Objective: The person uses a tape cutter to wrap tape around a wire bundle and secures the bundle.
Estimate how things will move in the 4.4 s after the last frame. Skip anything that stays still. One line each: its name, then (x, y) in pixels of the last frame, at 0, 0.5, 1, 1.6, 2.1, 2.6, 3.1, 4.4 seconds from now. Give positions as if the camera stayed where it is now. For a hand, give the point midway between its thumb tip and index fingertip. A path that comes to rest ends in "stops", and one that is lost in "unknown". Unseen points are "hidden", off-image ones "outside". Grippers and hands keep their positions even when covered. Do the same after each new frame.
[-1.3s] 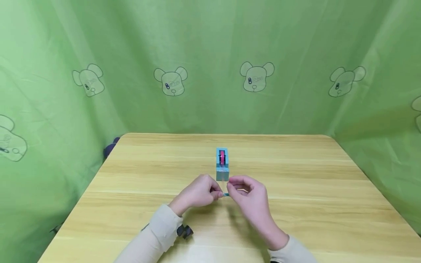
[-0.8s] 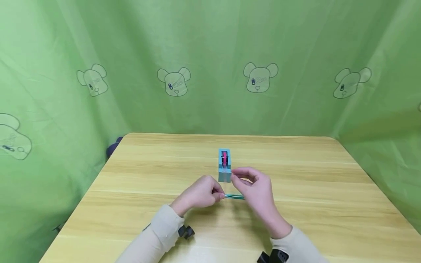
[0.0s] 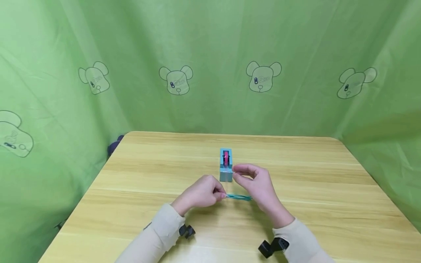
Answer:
right hand: (243, 171) (241, 178) (240, 187) (239, 195) (238, 196) stops

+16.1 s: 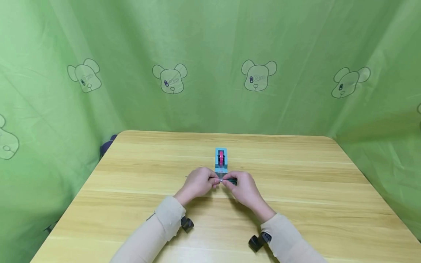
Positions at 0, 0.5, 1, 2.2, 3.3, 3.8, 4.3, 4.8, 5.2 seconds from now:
left hand: (229, 182) (229, 179) (230, 179) (228, 179) (229, 176) (228, 174) (228, 167) stops

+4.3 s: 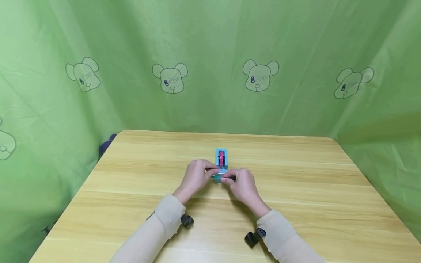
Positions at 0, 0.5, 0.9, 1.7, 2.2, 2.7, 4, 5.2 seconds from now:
left hand: (229, 169) (229, 168) (230, 169) (230, 170) (230, 170) (230, 169) (228, 170) (234, 176)

